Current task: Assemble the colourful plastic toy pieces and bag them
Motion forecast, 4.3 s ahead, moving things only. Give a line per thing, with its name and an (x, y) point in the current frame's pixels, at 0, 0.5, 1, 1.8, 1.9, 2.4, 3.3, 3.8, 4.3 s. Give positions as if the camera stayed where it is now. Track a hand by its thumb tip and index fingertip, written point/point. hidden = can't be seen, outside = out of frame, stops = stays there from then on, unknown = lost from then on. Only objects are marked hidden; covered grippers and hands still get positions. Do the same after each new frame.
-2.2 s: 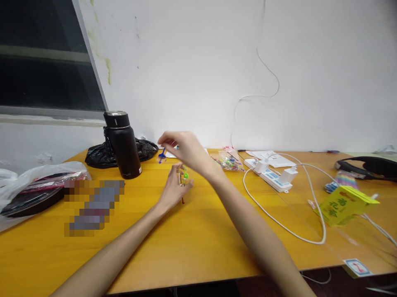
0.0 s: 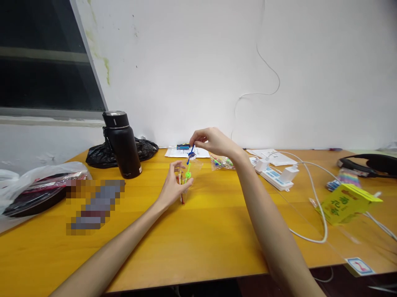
blue plastic toy piece: (191, 155) (181, 176) (180, 177) (190, 190) (188, 189) (186, 185) (178, 188) (177, 188) (175, 184)
clear plastic bag of colourful toy pieces: (184, 180) (184, 180) (183, 179) (193, 186) (190, 186) (187, 184) (178, 185) (177, 187) (177, 181)
left hand: (192, 178)/(184, 164) (192, 179)/(183, 164) (190, 177)/(178, 162) (195, 178)/(197, 173) (193, 176)/(195, 172) (186, 170)/(185, 167) (174, 162)/(170, 159) (177, 163)/(172, 156) (170, 159)/(164, 156)
right hand: (198, 144)/(190, 147) (190, 157)/(182, 160) (188, 165)/(185, 167) (199, 173)/(201, 170) (197, 176)/(198, 175) (196, 177)/(196, 177) (188, 191)/(186, 186) (187, 191)/(186, 186) (188, 186)/(186, 183)

